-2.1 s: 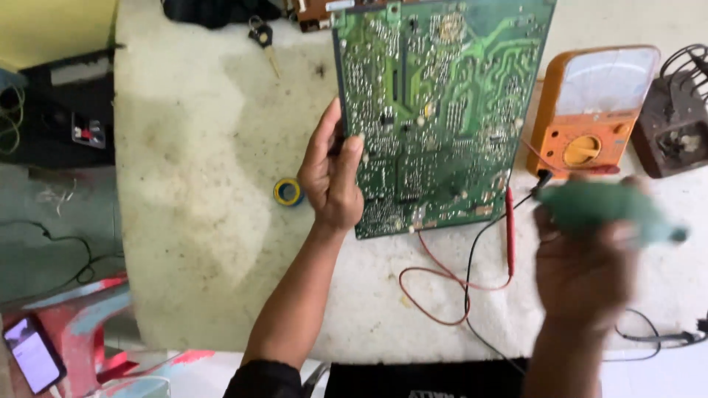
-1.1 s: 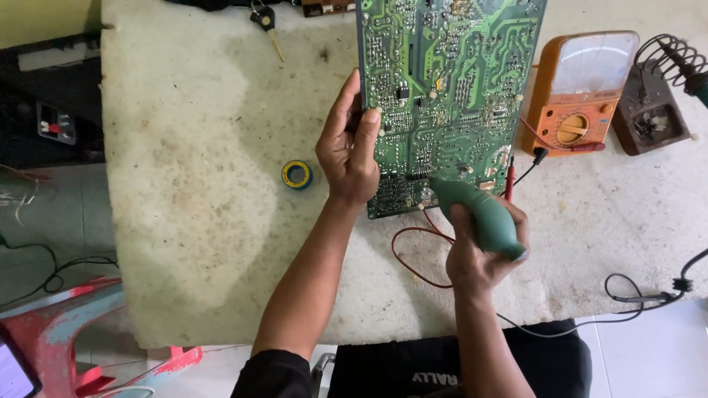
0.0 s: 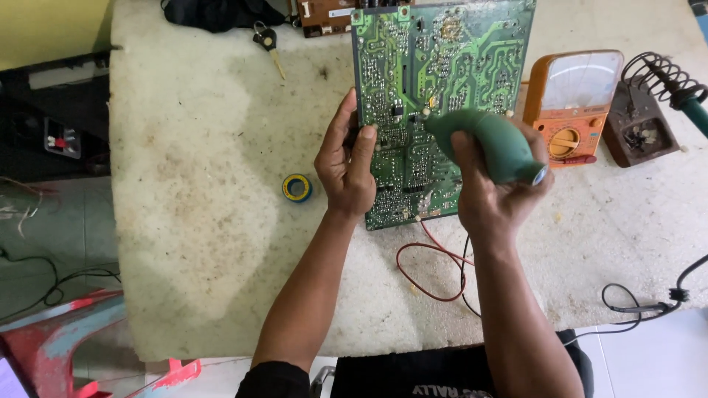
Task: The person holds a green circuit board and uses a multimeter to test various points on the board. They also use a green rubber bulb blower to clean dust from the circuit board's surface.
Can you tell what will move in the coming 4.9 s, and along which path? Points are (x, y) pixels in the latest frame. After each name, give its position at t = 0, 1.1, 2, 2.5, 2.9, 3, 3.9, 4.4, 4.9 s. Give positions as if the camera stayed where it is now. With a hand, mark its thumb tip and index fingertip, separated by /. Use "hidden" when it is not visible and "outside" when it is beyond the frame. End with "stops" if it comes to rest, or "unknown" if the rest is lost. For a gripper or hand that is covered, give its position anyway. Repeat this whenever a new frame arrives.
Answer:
green rubber bulb blower: (489, 144) (511, 145) outside (523, 47) (510, 117) (513, 119) (599, 197) (621, 204) (616, 203)
right hand: (462, 137)/(502, 119) (481, 139)/(522, 121) (471, 0)/outside (479, 49)/(519, 26) (475, 112)/(518, 91) (474, 118)/(514, 99) (617, 206)/(599, 182) (634, 209)/(639, 197) (626, 205)/(636, 196)

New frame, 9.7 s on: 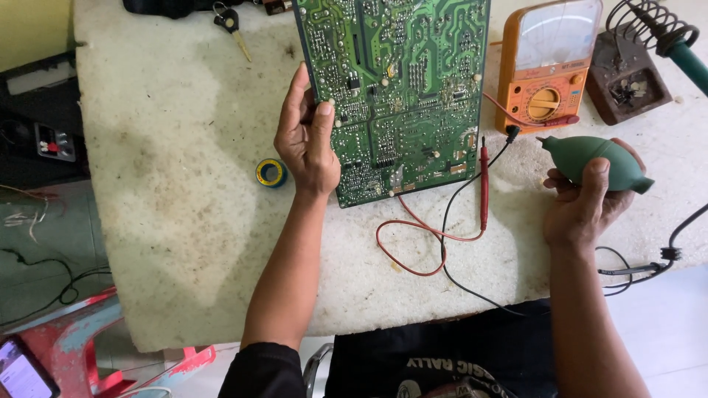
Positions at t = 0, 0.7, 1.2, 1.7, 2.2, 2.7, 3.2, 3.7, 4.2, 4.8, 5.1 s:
green rubber bulb blower: (595, 163) (594, 163) (594, 164) (595, 163) (594, 163) (594, 162) (594, 162) (547, 176) (502, 177) (498, 177) (496, 181)
right hand: (602, 163)/(614, 149) (602, 163)/(615, 150) (601, 163)/(614, 149) (601, 163)/(613, 149) (601, 163)/(614, 149) (601, 163)/(615, 147) (602, 163)/(615, 149) (536, 184)/(559, 147) (490, 172)/(507, 168) (484, 175)/(505, 159) (481, 180)/(500, 165)

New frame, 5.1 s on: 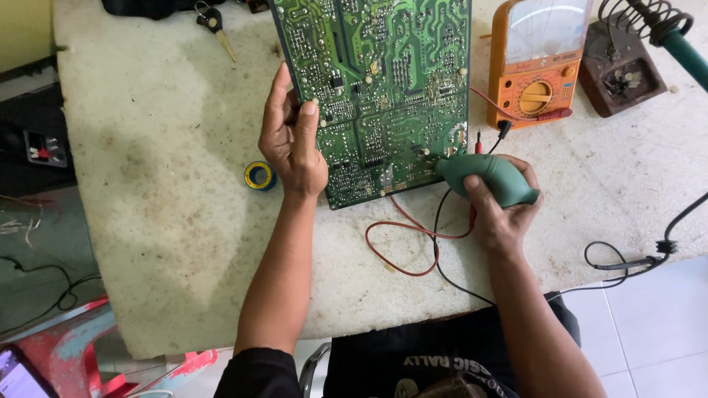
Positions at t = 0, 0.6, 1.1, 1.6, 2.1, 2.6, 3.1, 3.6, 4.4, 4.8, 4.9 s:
green rubber bulb blower: (488, 179) (476, 187) (427, 140) (417, 101) (386, 88) (436, 89) (536, 151) stops
red multimeter probe: (475, 199) (475, 199) (475, 199) (475, 199) (475, 199) (475, 199) (475, 199) (501, 207) (382, 177) (383, 189) (383, 190)
right hand: (472, 179)/(491, 163) (457, 190)/(480, 165) (398, 150)/(421, 119) (393, 107)/(408, 75) (359, 78)/(380, 80) (404, 79)/(439, 69) (508, 165)/(500, 167) (515, 225)/(513, 218) (405, 161)/(416, 155) (398, 166)/(415, 163) (395, 166)/(412, 165)

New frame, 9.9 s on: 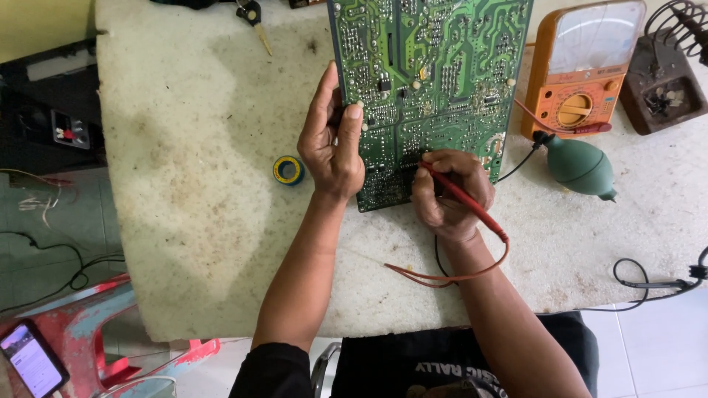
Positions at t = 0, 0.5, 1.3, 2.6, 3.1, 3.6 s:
green circuit board: (429, 83) (427, 83) (426, 87) (412, 96) (411, 95) (418, 81)
green rubber bulb blower: (580, 166) (580, 166) (543, 141) (441, 98) (444, 99) (586, 164)
red multimeter probe: (465, 200) (519, 224) stops
right hand: (427, 168)/(440, 170) (538, 208)/(517, 190) (568, 167)/(527, 118) (414, 119)/(434, 85) (418, 114)/(438, 92) (557, 189)/(609, 119)

